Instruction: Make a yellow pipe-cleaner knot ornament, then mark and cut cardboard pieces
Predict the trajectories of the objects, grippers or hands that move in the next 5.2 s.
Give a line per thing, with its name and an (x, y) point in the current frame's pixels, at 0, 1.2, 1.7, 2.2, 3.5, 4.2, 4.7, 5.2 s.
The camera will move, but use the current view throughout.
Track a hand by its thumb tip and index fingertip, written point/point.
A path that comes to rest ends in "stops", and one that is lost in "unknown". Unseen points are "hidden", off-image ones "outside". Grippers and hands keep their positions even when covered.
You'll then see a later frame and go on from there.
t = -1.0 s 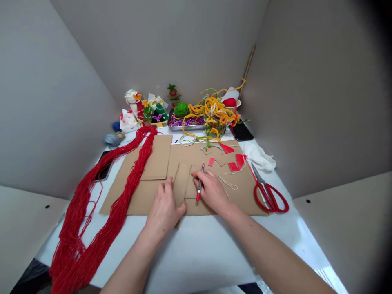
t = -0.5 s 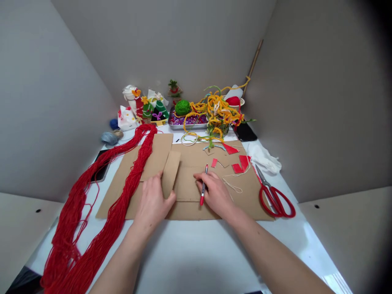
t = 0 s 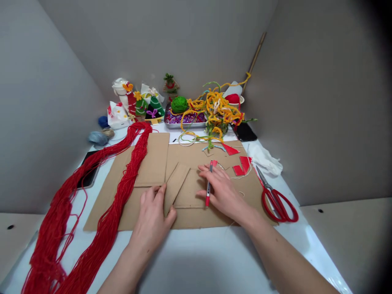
narrow cardboard strip: (172, 189) (173, 194) (173, 195) (170, 205) (171, 209) stops
red and silver pen: (209, 185) (202, 180) (201, 182) (201, 182) (205, 184) stops
left hand: (169, 204)/(167, 185) (168, 209)/(167, 189) (168, 209)/(167, 189) (174, 191)/(183, 182) (178, 191)/(186, 182) stops
right hand: (201, 192)/(199, 180) (198, 184)/(193, 173) (198, 184)/(192, 176) (198, 183)/(191, 175) (198, 190)/(195, 180) (198, 190)/(194, 178) stops

